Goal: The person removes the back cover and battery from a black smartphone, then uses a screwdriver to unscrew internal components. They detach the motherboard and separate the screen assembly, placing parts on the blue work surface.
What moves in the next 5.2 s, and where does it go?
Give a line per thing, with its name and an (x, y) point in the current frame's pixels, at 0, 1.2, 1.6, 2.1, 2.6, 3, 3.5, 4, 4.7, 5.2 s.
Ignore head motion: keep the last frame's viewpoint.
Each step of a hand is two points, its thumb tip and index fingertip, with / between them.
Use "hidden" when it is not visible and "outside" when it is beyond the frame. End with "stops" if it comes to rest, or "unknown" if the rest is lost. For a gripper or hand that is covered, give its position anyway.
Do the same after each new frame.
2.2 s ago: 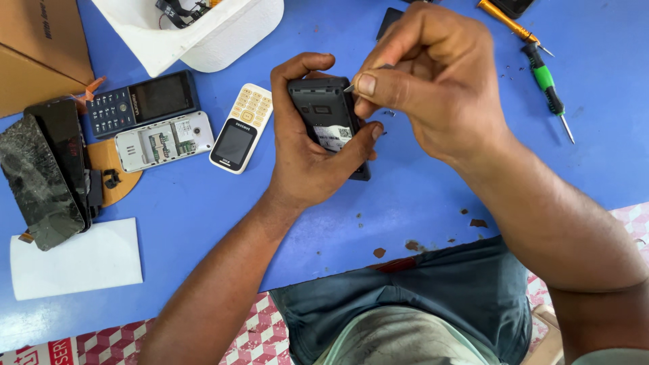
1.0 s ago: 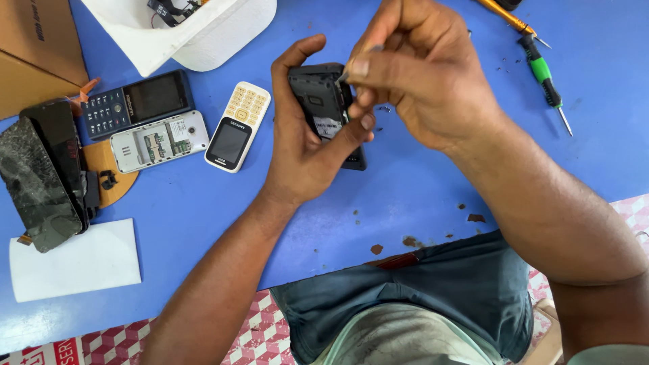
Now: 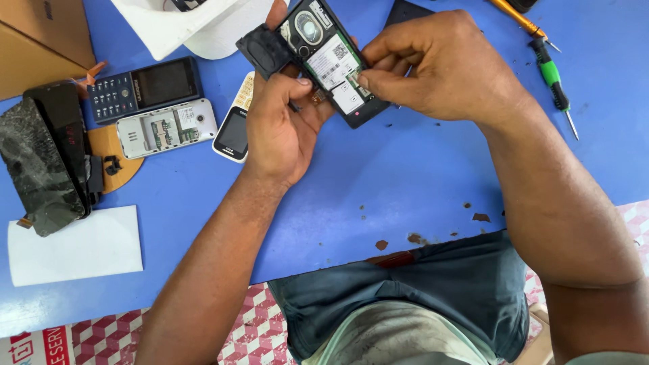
black phone with exposed circuit board: (333, 63) (325, 41) (314, 26) (298, 56) (298, 21) (292, 26) outside (289, 34) (287, 48) (285, 67)
black U-shaped plastic inner cover: (266, 53) (329, 170) stops
small black end cover with silver antenna: (366, 112) (368, 86) (359, 69) (327, 79) (323, 44) (314, 47) (324, 64) (335, 81) (349, 80) (354, 85)
small metal pry blade: hidden hidden (390, 48) (411, 62) (434, 77) (463, 183) hidden hidden (347, 36) hidden
left hand: (302, 84)/(288, 6) (333, 66)/(322, 24) (330, 58)/(314, 19) (348, 16)/outside outside outside (321, 21)/outside (314, 68)/(286, 29) (324, 78)/(266, 28) (337, 101)/(257, 41)
right hand: (369, 80)/(365, 60) (391, 31)/(389, 25) (404, 58)/(408, 51) (366, 53)/(361, 46) (453, 108)/(457, 99) (452, 250)/(475, 189) (471, 233)/(470, 218) (378, 12)/outside (362, 36)/(379, 27) (345, 44)/(354, 51)

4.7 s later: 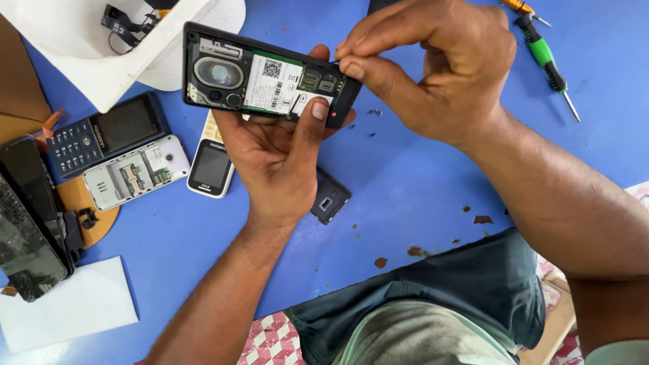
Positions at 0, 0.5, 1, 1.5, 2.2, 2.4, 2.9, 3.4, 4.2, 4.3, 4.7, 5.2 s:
black phone with exposed circuit board: (271, 79) (273, 105) (291, 86) (267, 80) (291, 81) (296, 84) (262, 91) (254, 85) (258, 82) (254, 80) (245, 80) (242, 77)
small black end cover with silver antenna: (344, 102) (350, 108) (356, 114) (340, 109) (351, 110) (348, 127) (324, 128) (314, 124) (317, 126) (313, 121) (311, 114) (305, 112)
small metal pry blade: (336, 63) hidden hidden hidden hidden (341, 78) (331, 80) (308, 95) hidden hidden hidden hidden
left hand: (316, 105)/(245, 62) (334, 131)/(238, 82) (336, 129)/(290, 82) (318, 121)/(255, 72) (329, 122)/(284, 74) (325, 122)/(288, 74) (292, 96)/(269, 71) (291, 93)/(256, 68) (297, 100)/(251, 41) (293, 89)/(249, 45) (292, 85)/(245, 66) (286, 87)/(246, 61)
right hand: (352, 60)/(370, 50) (336, 80)/(348, 92) (362, 68)/(369, 49) (346, 67)/(356, 57) (341, 67)/(350, 53) (354, 76)/(357, 62) (326, 97)/(332, 82) (317, 99)/(323, 89) (324, 90)/(324, 90) (319, 91)/(321, 87) (313, 99)/(321, 94) (315, 99)/(321, 94)

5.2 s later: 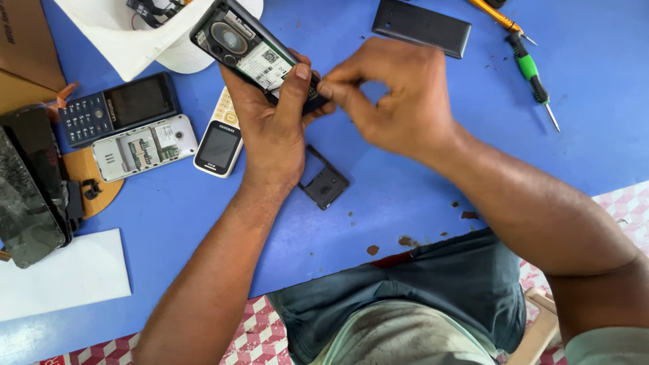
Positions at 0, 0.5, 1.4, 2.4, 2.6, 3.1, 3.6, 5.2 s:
black phone with exposed circuit board: (260, 59) (252, 60) (271, 57) (241, 63) (240, 67) (256, 46) (287, 51) (317, 77)
small black end cover with silver antenna: (315, 97) (312, 98) hidden hidden hidden (312, 87) (324, 107) (344, 190)
green and black screwdriver: (531, 74) (531, 74) (531, 74) (531, 74) (531, 74) (531, 74) (531, 74) (561, 76)
left hand: (301, 71)/(264, 45) (299, 71)/(235, 38) (316, 75)/(274, 33) (291, 70)/(220, 41) (286, 75)/(218, 34) (294, 65)/(247, 12) (321, 78)/(298, 18) (315, 64)/(302, 60)
right hand: (326, 84)/(332, 79) (312, 75)/(316, 71) (333, 91)/(337, 86) (316, 81)/(317, 86) (315, 81)/(321, 78) (354, 55)/(339, 48) (334, 91)/(325, 74) (540, 72)/(552, 65)

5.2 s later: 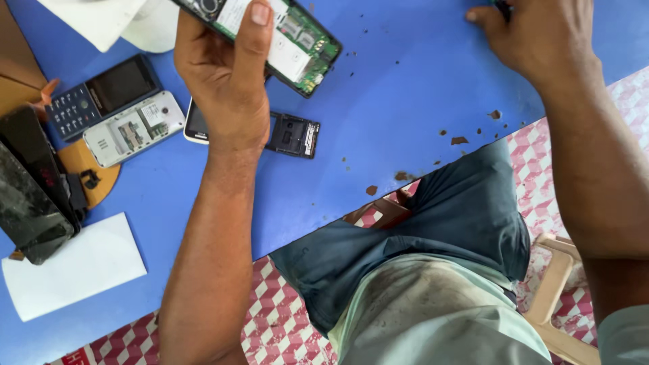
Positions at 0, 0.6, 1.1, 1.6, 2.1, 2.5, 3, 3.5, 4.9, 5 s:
black phone with exposed circuit board: (266, 32) (297, 62) (315, 139) (332, 164) (348, 157) (346, 158) (347, 159) (343, 160) (336, 153) (335, 155)
green and black screwdriver: (502, 8) (511, 28) (509, 56) (508, 87) (507, 122) (482, 157) (454, 165) (431, 154) (433, 146) (421, 165)
left hand: (261, 18)/(249, 18) (313, 57)/outside (338, 155)/(268, 116) (331, 193)/(295, 155) (326, 202)/(305, 155) (325, 203)/(305, 158) (324, 203)/(307, 165) (326, 199)/(305, 167) (324, 195)/(301, 158) (325, 193)/(301, 159)
right hand: (493, 16)/(504, 8) (509, 32)/(515, 14) unknown

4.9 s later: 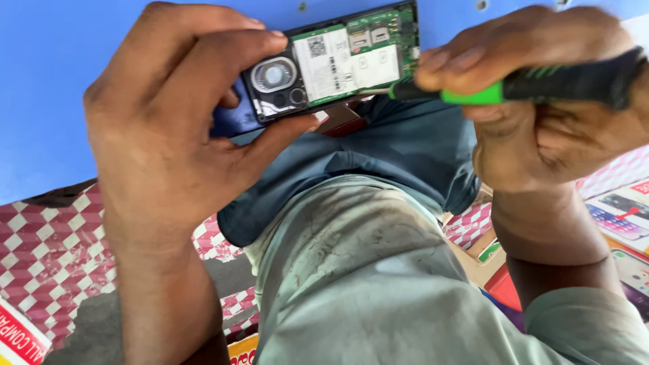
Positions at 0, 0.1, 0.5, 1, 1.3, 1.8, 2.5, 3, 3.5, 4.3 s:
black phone with exposed circuit board: (331, 62) (327, 63) (333, 67) (343, 68) (333, 73) (333, 72) (323, 121) (233, 141) (136, 126) (188, 91)
green and black screwdriver: (492, 88) (462, 114) (477, 96) (472, 132) (452, 142) (490, 106) hidden hidden outside outside
left hand: (294, 131)/(265, 57) (296, 127)/(263, 59) (294, 132)/(268, 64) (304, 134)/(276, 58) (300, 138)/(269, 64) (300, 133)/(264, 68) (303, 157)/(277, 78) (208, 176)/(161, 72) outside/(67, 27) (15, 76)/outside
right hand: (459, 102)/(481, 71) (457, 110)/(478, 79) (437, 117)/(458, 84) (443, 123)/(458, 92) (448, 123)/(459, 94) (414, 108)/(431, 87) unknown

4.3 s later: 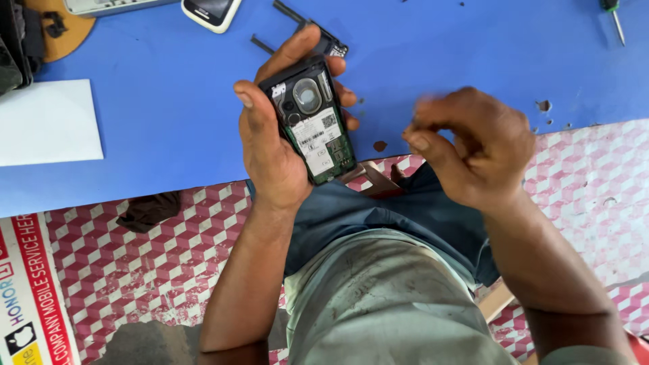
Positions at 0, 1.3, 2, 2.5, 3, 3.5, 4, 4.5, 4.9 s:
black phone with exposed circuit board: (310, 122) (356, 131) (357, 151) (361, 172) (330, 114) (333, 115) (325, 113) stops
small metal pry blade: hidden hidden (366, 105) (379, 132) hidden hidden hidden hidden hidden
left hand: (230, 102)/(307, 49) (302, 115)/(379, 69) (312, 99)/(360, 44) (338, 107)/(364, 39) (231, 85)/(311, 46) (229, 112)/(311, 57) (218, 128)/(294, 57) (223, 129)/(297, 62) (224, 130)/(297, 60)
right hand: (412, 132)/(426, 118) (395, 79)/(428, 63) (366, 80)/(372, 81) (384, 105)/(382, 102) (414, 120)/(449, 107) (385, 109)/(418, 107) (383, 107)/(410, 107) (380, 110)/(404, 111) (379, 110)/(403, 111)

